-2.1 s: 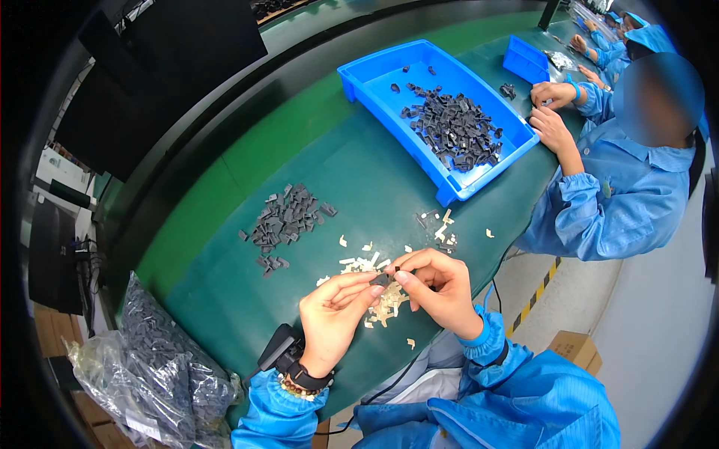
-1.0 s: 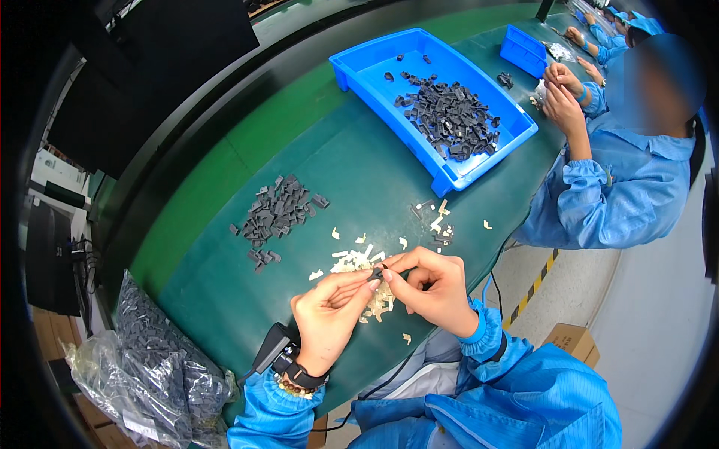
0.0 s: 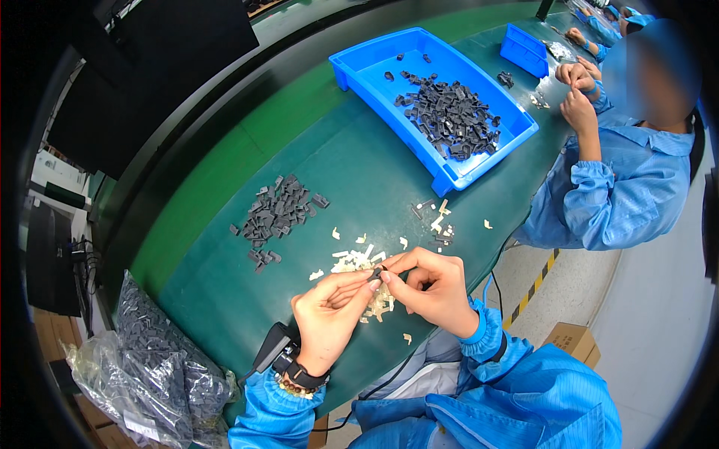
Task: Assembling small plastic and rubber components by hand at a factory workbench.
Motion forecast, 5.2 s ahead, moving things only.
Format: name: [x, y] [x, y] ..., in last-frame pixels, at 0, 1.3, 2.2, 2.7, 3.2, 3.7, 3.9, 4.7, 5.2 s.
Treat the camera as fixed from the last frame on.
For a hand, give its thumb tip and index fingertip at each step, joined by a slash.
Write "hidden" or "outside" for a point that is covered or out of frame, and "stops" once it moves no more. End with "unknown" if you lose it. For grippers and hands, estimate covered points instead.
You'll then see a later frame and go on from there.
small dark gray plastic piece: [375, 274] [383, 291] hidden hidden hidden hidden hidden hidden hidden
thin black adhesive rubber strip: hidden hidden hidden hidden hidden hidden [445, 223] [385, 290] [381, 282]
left hand: [372, 287]/[368, 271] [368, 297]/[373, 289] [371, 288]/[366, 284] [385, 292]/[379, 289] [387, 296]/[383, 292] unknown
right hand: [386, 275]/[390, 274] [394, 299]/[391, 283] [468, 189]/[471, 170] [455, 236]/[454, 221] [446, 238]/[450, 225] [451, 226]/[451, 213] [454, 227]/[456, 218] [391, 297]/[387, 292] [387, 286]/[394, 245]

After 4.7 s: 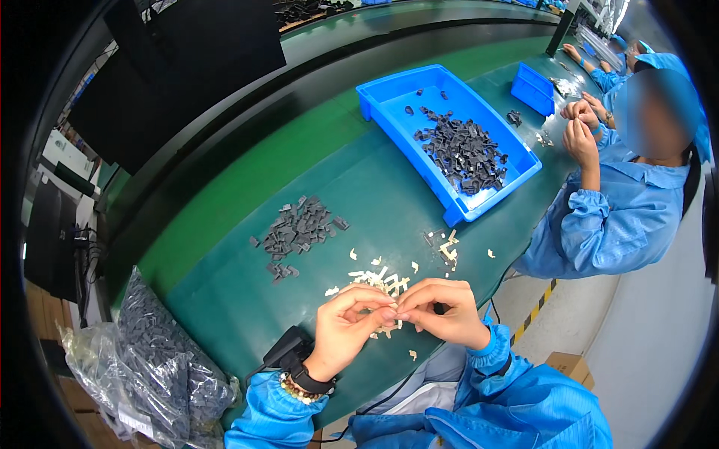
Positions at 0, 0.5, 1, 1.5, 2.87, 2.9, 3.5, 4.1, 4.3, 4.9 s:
left hand: [390, 312]/[390, 296] [388, 308]/[382, 296] [384, 305]/[385, 297] [383, 308]/[385, 297] [384, 312]/[393, 306] [384, 312]/[392, 306] [390, 317]/[387, 305] [396, 323]/[384, 309] [398, 325]/[384, 313] [398, 327]/[382, 315]
right hand: [402, 313]/[399, 308] [398, 304]/[408, 267] [398, 304]/[401, 292] [395, 304]/[396, 300] [403, 305]/[402, 300] [403, 305]/[402, 300] [397, 315]/[396, 305] [394, 314]/[394, 309] stops

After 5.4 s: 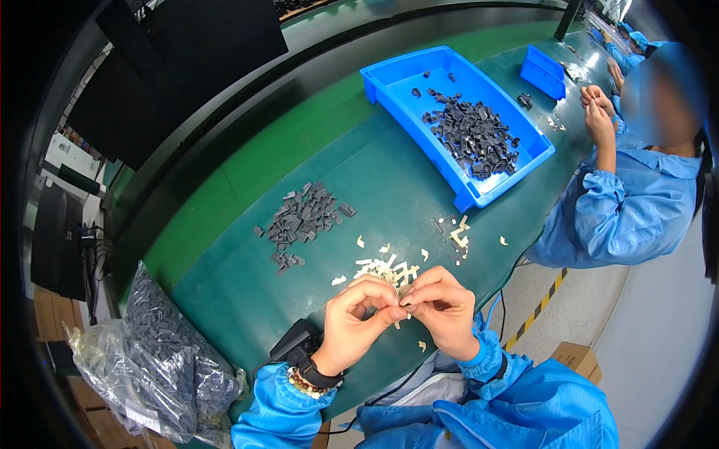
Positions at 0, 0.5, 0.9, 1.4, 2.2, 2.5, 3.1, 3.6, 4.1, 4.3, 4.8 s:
small dark gray plastic piece: hidden hidden hidden hidden hidden [297, 263] [379, 295] [387, 294] stops
thin black adhesive rubber strip: [403, 308] [421, 280] [400, 302] [425, 274] [420, 275] [417, 276] [413, 283] [400, 286] stops
left hand: [404, 312]/[394, 303] [395, 304]/[388, 297] [398, 307]/[392, 299] [390, 297]/[392, 295] [300, 267]/[295, 260] [292, 271]/[293, 258] [381, 299]/[378, 287] [379, 299]/[380, 294] stops
right hand: [403, 305]/[402, 300] [416, 285]/[419, 278] [404, 302]/[402, 296] [421, 281]/[422, 272] [419, 283]/[420, 274] [417, 284]/[418, 276] [415, 290]/[413, 282] [404, 292]/[404, 285] stops

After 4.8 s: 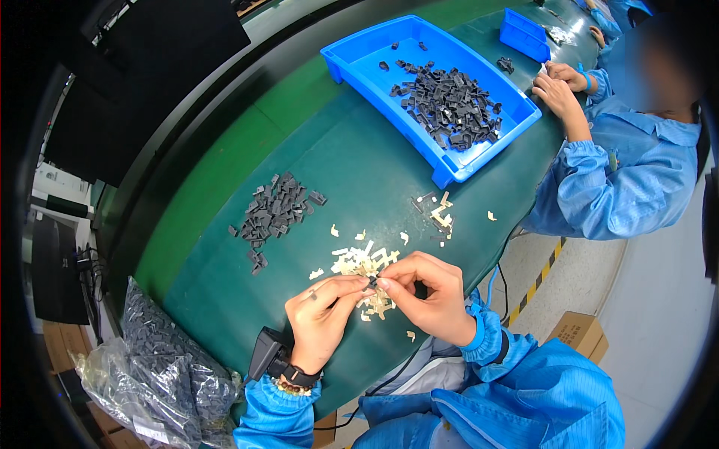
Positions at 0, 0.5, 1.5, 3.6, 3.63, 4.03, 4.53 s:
small dark gray plastic piece: [371, 283] [372, 283] [396, 325] [460, 161] stops
thin black adhesive rubber strip: [377, 277] [377, 278] [399, 323] hidden hidden hidden hidden
left hand: [360, 288]/[361, 283] [361, 288]/[362, 284] [388, 326]/[381, 328] [392, 309]/[373, 305] [392, 309]/[374, 305] [394, 309]/[377, 306] [386, 303]/[367, 297]
right hand: [384, 281]/[385, 277] [383, 281]/[384, 278] [396, 331]/[368, 299] [446, 229]/[450, 211] [447, 230]/[450, 211] [451, 229]/[457, 209] [430, 247]/[436, 237]

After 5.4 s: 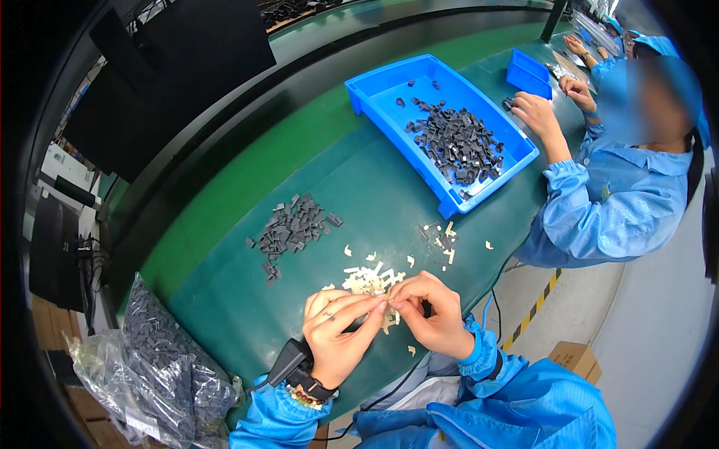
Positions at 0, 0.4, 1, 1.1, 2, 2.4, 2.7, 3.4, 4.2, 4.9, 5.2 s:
thin black adhesive rubber strip: [388, 299] [384, 301] [384, 300] [383, 300] [392, 293] [392, 307] [389, 310] [393, 314] [391, 314] [407, 299] [389, 309]
left hand: [380, 307]/[379, 299] [377, 306]/[376, 306] [378, 308]/[378, 304] [377, 308]/[376, 304] [377, 306]/[384, 295] [387, 315]/[384, 308] [388, 316]/[376, 308] [388, 319]/[382, 314] [388, 316]/[376, 315] [391, 315]/[375, 313] [386, 312]/[374, 308]
right hand: [395, 303]/[396, 298] [395, 303]/[395, 301] [392, 304]/[396, 298] [392, 303]/[395, 298] [399, 295]/[407, 283] [393, 305]/[393, 298] [392, 310]/[395, 304] [391, 314]/[395, 307] [393, 312]/[396, 306] [403, 302]/[408, 296] [393, 311]/[397, 304]

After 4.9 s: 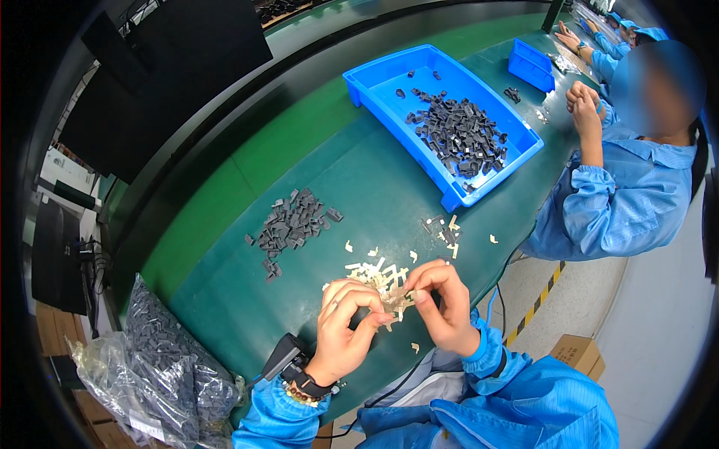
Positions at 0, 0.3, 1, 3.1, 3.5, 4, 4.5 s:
thin black adhesive rubber strip: [409, 295] [391, 305] [405, 292] [384, 297] stops
left hand: [393, 312]/[377, 310] [388, 308]/[375, 305] [379, 304]/[373, 303] [359, 295]/[361, 292] [362, 299]/[363, 293] [367, 303]/[367, 298] [365, 303]/[366, 300]
right hand: [405, 299]/[411, 292] [395, 307]/[399, 300] [408, 290]/[410, 286] [389, 299]/[389, 296] [384, 300]/[386, 295] stops

